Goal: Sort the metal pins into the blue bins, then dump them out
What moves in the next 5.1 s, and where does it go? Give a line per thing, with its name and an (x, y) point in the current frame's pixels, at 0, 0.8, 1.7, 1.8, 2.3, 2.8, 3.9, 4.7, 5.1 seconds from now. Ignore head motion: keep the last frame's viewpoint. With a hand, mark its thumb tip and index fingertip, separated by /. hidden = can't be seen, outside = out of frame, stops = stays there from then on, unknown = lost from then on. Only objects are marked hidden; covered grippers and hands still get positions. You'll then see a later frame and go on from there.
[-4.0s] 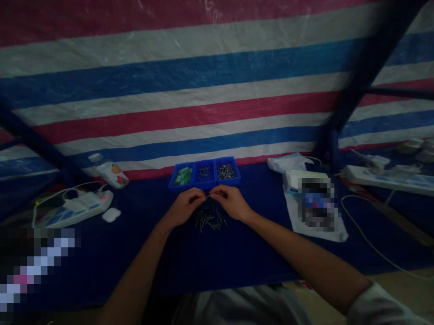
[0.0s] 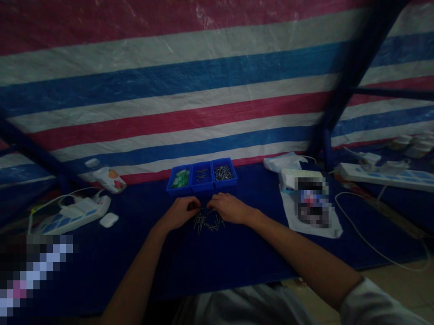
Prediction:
thin metal pin: hidden (206, 198) (208, 185) (208, 184) hidden hidden hidden hidden hidden
left hand: (199, 209)/(200, 209) (198, 209)/(202, 207) (198, 208)/(203, 207) (198, 208)/(202, 207) (197, 208)/(201, 207) (198, 207)/(200, 206) (200, 199)/(194, 199) (196, 204)/(196, 202) (199, 206)/(201, 208)
right hand: (217, 208)/(208, 209) (209, 197)/(205, 197) (211, 183)/(210, 190) (210, 185)/(208, 186) (226, 200)/(229, 202) (278, 210)/(279, 213) (201, 193)/(206, 200) (200, 201)/(198, 199) (214, 212)/(215, 206)

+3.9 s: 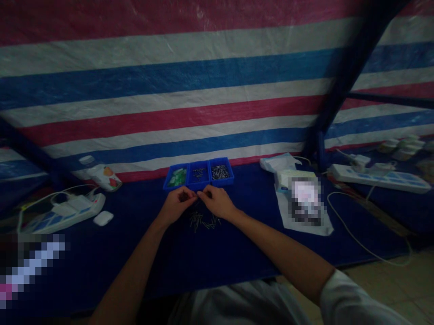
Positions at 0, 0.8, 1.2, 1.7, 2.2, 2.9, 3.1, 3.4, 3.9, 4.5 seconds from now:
thin metal pin: (197, 196) (194, 200) (200, 205) (199, 197) (198, 197) (198, 197) (199, 194) (200, 184) hidden hidden
left hand: (197, 197)/(191, 198) (193, 202)/(193, 201) (196, 205)/(198, 207) (197, 200)/(196, 200) (198, 200)/(196, 198) (197, 199)/(194, 198) (196, 196)/(195, 192) (187, 185)/(188, 185) (197, 211)/(197, 210) (197, 205)/(198, 210)
right hand: (198, 192)/(203, 198) (197, 199)/(195, 198) (211, 211)/(212, 204) (284, 209)/(291, 192) (200, 195)/(194, 197) (201, 197)/(198, 197) (204, 194)/(202, 199) (201, 183)/(200, 190) (202, 216)/(202, 212) (204, 216)/(207, 213)

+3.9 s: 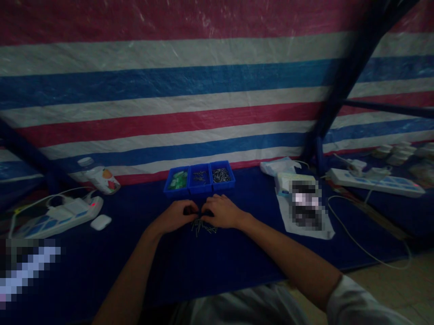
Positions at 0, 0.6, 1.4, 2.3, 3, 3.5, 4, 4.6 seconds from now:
thin metal pin: hidden hidden hidden hidden hidden (198, 205) (202, 192) hidden
left hand: (198, 215)/(198, 214) (198, 209)/(199, 214) (201, 202)/(199, 206) (195, 200)/(195, 202) (195, 212)/(198, 213) (193, 213)/(197, 212) (193, 212)/(198, 211) (190, 212)/(197, 209)
right hand: (203, 220)/(204, 215) (205, 220)/(209, 217) (204, 208)/(195, 201) (205, 199)/(202, 198) (202, 214)/(202, 213) (202, 208)/(196, 208) (204, 188)/(204, 196) (203, 197)/(201, 196)

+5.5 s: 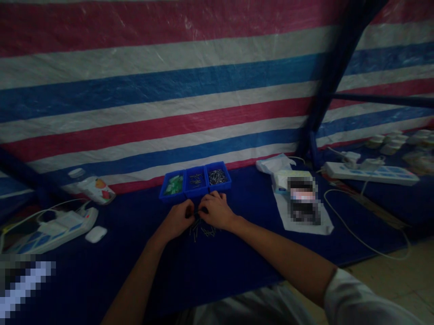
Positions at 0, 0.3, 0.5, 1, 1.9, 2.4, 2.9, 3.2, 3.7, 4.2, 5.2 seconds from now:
left hand: (191, 216)/(193, 214) (194, 208)/(195, 209) (194, 207)/(193, 206) (200, 212)/(197, 212) (191, 202)/(190, 201) (191, 206)/(191, 205) (189, 208)/(190, 206) (190, 217)/(189, 215) (187, 216)/(189, 218) (194, 207)/(194, 209) (188, 221)/(189, 218)
right hand: (200, 211)/(200, 212) (200, 202)/(200, 205) (200, 200)/(200, 204) (200, 198)/(198, 201) (199, 202)/(194, 200) (198, 206)/(191, 203) (198, 199)/(195, 198) (199, 196)/(207, 207) (197, 209)/(195, 206) (196, 207)/(194, 207) (204, 205)/(203, 208)

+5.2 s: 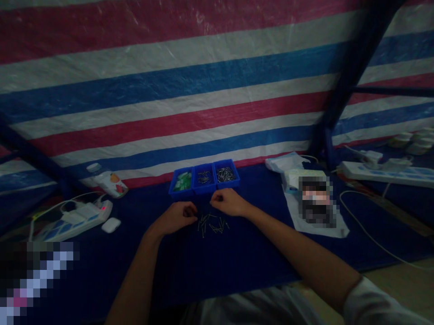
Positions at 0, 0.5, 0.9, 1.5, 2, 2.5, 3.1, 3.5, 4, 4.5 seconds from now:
thin metal pin: hidden hidden (207, 209) (203, 201) (206, 195) hidden hidden hidden hidden hidden
left hand: (197, 218)/(197, 214) (203, 219)/(201, 218) (206, 209)/(206, 209) (202, 201)/(201, 208) (195, 193)/(200, 195) (200, 207)/(198, 211) (199, 218)/(200, 218) (201, 216)/(201, 218) (202, 210)/(203, 213) (204, 207)/(205, 212)
right hand: (212, 202)/(211, 205) (214, 220)/(217, 218) (209, 212)/(211, 212) (206, 200)/(201, 199) (207, 194)/(212, 205) (211, 216)/(206, 213) (212, 212)/(211, 215) (212, 212)/(211, 214) (216, 210)/(212, 211) (208, 206)/(202, 207)

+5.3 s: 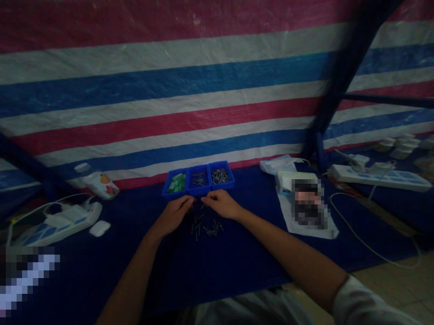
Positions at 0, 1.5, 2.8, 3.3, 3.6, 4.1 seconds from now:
left hand: (193, 199)/(196, 204) (197, 215)/(195, 219) (196, 216)/(194, 219) (192, 216)/(192, 218) (194, 211)/(194, 214) (197, 210)/(198, 210)
right hand: (202, 200)/(207, 208) (204, 214)/(202, 214) (208, 184)/(208, 192) (200, 211)/(197, 209) (199, 211)/(196, 208) (201, 205)/(198, 207)

